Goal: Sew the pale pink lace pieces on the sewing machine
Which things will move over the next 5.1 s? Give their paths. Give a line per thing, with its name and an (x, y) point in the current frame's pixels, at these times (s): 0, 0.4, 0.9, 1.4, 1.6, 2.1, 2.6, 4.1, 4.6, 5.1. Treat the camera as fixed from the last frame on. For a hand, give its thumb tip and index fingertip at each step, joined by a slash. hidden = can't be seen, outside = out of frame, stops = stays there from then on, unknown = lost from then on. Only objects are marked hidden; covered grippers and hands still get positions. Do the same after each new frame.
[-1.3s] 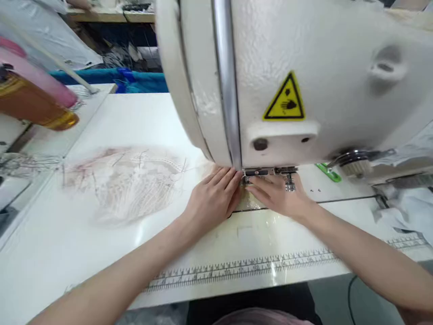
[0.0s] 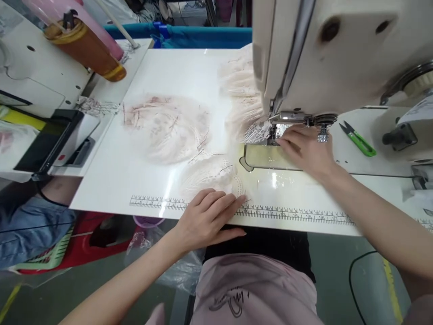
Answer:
green thread snips: (359, 140) (359, 140) (342, 146) (325, 153) (288, 179) (250, 217) (249, 213) (346, 149) stops
pale pink lace piece: (214, 178) (204, 200) (195, 203) (188, 209) (190, 209) (190, 209) (189, 209) (247, 200) (262, 192) (266, 165)
left hand: (245, 227)/(245, 198) (234, 227)/(245, 224) (217, 201)/(220, 204) (228, 212)/(228, 214) (232, 217)/(231, 219) (231, 220)/(233, 223) (231, 219)/(233, 222) (272, 225)/(274, 222) (259, 194)/(265, 184) (270, 160)/(275, 145)
right hand: (280, 139)/(279, 141) (283, 134)/(283, 138) (348, 141)/(340, 131) (336, 162)/(319, 148) (295, 186)/(277, 169) (234, 232)/(220, 215) (234, 228)/(220, 216) (284, 189)/(269, 192) (279, 164)/(270, 171) (296, 145)/(277, 146)

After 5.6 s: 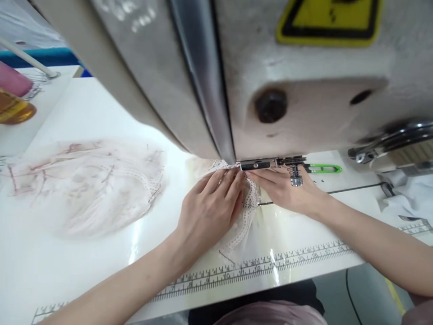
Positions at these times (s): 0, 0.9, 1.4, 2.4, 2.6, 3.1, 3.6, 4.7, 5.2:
pale pink lace piece: (242, 209) (242, 207) (227, 199) (232, 184) (230, 183) stops
left hand: (244, 195)/(245, 172) (243, 193)/(247, 172) (221, 251)/(229, 238) (233, 196)/(247, 180) (233, 199)/(247, 180) (235, 196)/(247, 178) (233, 197)/(248, 181) (232, 197)/(237, 174) (236, 197)/(239, 174)
right hand: (270, 180)/(246, 173) (268, 179)/(249, 176) (271, 187)/(254, 192) (260, 185)/(249, 192) (258, 186)/(249, 193) (262, 182)/(252, 188) (258, 185)/(250, 187) (253, 187)/(244, 193) (263, 179)/(250, 183)

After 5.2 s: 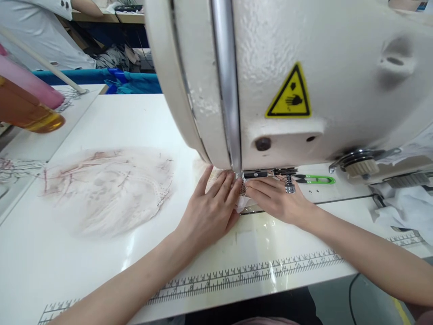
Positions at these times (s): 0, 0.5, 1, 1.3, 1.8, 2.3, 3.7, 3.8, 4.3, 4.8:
pale pink lace piece: (235, 188) (237, 186) (229, 183) (228, 181) (232, 186) (229, 186) (234, 193) stops
left hand: (239, 203)/(242, 182) (239, 199)/(243, 181) (239, 199)/(246, 191) (233, 196)/(240, 192) (238, 205)/(230, 210) (240, 212)/(246, 197) (235, 207)/(244, 182) (237, 206)/(243, 182) stops
right hand: (263, 187)/(251, 191) (265, 187)/(251, 183) (267, 184)/(255, 183) (261, 186)/(250, 189) (249, 205)/(247, 212) (251, 212)/(247, 217) (249, 206)/(243, 211) (252, 203)/(245, 208) (257, 194)/(252, 200) (261, 188)/(254, 190)

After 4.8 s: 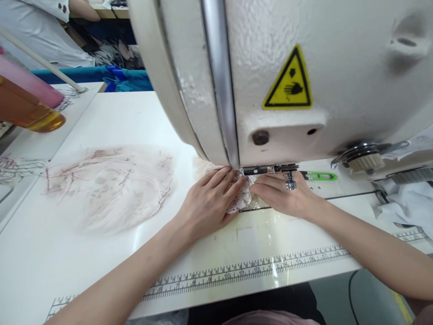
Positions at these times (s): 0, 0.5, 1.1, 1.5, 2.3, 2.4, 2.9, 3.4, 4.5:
pale pink lace piece: (237, 191) (226, 175) (220, 173) (215, 170) (210, 168) (208, 167) (209, 169) (213, 166) (209, 169)
left hand: (240, 203)/(246, 178) (239, 197)/(242, 188) (235, 192)/(240, 185) (236, 193)/(242, 180) (235, 191)/(244, 178) (236, 190)/(243, 177) (235, 192)/(245, 180) (236, 184)/(235, 177) (242, 191)/(241, 179)
right hand: (261, 185)/(254, 187) (252, 194)/(243, 198) (250, 197)/(246, 192) (251, 194)/(248, 187) (253, 190)/(250, 176) (253, 189)/(250, 175) (255, 191)/(252, 174) (252, 193)/(246, 175) (249, 193)/(245, 174)

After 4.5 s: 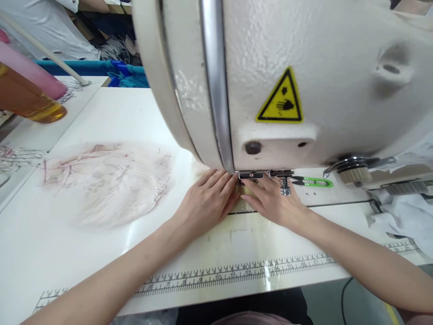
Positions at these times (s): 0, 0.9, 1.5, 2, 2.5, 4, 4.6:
pale pink lace piece: (114, 183) (114, 183) (113, 182) outside (235, 245) (238, 219) (239, 219)
left hand: (239, 193)/(238, 181) (242, 198)/(240, 181) (142, 208)/(148, 211) unknown

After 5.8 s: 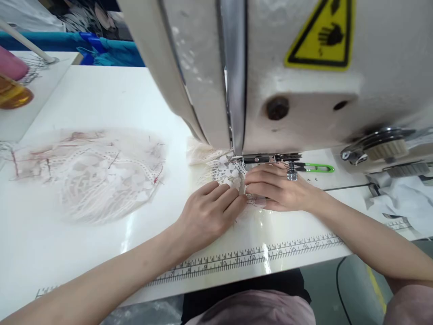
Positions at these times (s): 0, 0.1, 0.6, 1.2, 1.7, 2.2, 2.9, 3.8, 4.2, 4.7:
pale pink lace piece: (230, 178) (230, 179) (227, 176) (227, 177) (228, 175) (228, 175) (232, 182) (223, 175) (220, 172) (217, 167)
left hand: (239, 199)/(241, 206) (237, 197)/(238, 205) (232, 203)/(245, 193) (239, 198)/(249, 187) (231, 196)/(240, 193) (224, 191)/(235, 181) (233, 190)/(242, 174) (237, 188)/(245, 170) (235, 188)/(240, 184) (233, 183)/(234, 180)
right hand: (255, 198)/(249, 195) (255, 195)/(250, 198) (254, 196)/(249, 198) (258, 186)/(252, 186) (251, 191)/(249, 195) (247, 187)/(240, 193) (255, 177)/(248, 179) (253, 175)/(247, 170) (261, 173)/(248, 176) (246, 184)/(241, 187)

